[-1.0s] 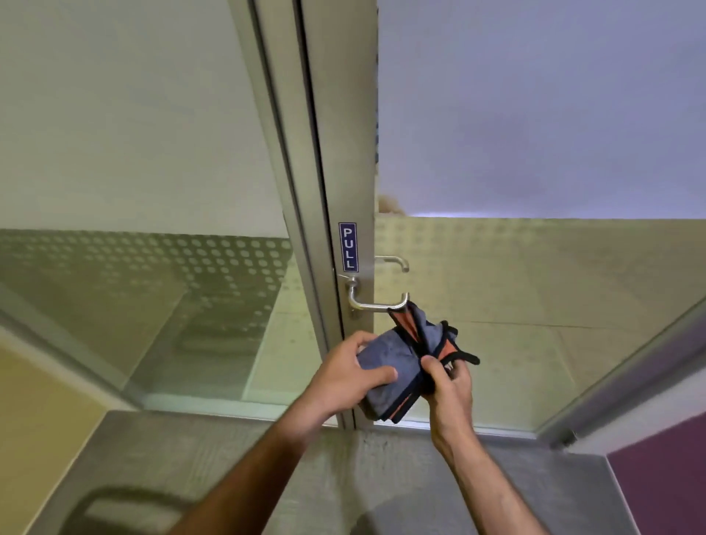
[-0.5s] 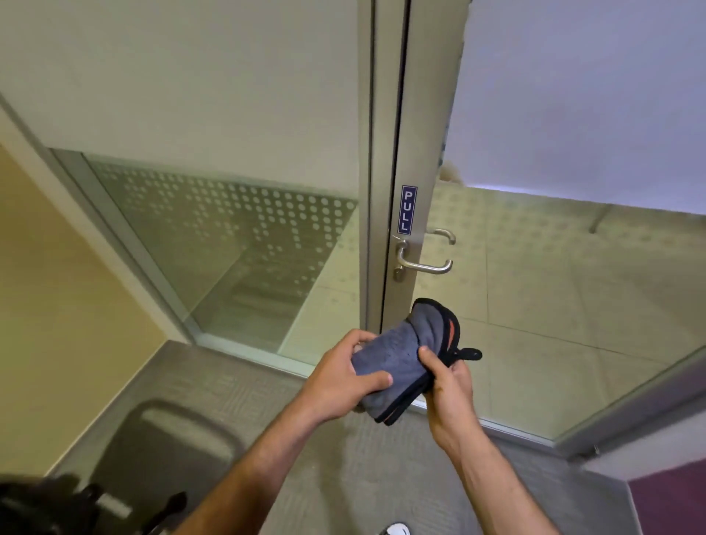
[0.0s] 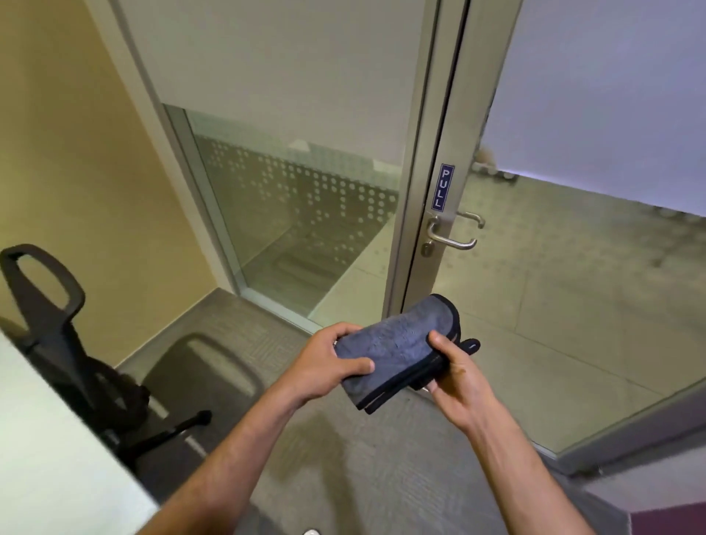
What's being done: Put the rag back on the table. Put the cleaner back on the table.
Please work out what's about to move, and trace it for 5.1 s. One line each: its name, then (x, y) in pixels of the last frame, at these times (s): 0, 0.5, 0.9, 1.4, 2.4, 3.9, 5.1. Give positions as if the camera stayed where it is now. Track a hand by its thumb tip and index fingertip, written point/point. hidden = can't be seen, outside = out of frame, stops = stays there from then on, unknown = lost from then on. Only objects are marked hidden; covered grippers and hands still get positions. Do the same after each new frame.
gray rag with black trim: (399, 352) (388, 490) outside outside outside outside outside
left hand: (375, 368)/(370, 340) (349, 525)/(344, 439) (206, 515)/(231, 500) outside/(92, 509) outside outside outside
right hand: (426, 335)/(410, 334) (407, 400)/(392, 404) (375, 455)/(320, 461) (230, 524)/(258, 469) outside outside (99, 505)/(77, 505)

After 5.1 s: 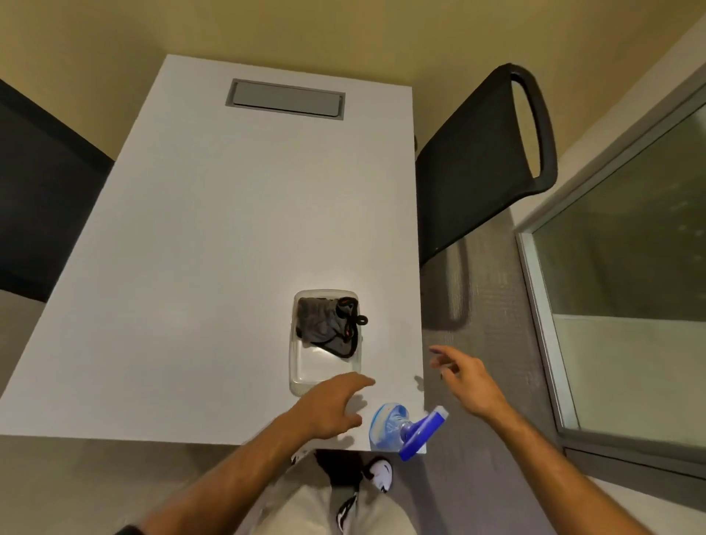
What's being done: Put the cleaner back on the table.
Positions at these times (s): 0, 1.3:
blue spray cleaner bottle: (399, 429) (362, 361)
left hand: (361, 421)/(371, 378) (361, 374)/(356, 347)
right hand: (447, 370)/(432, 349) (351, 375)/(364, 344)

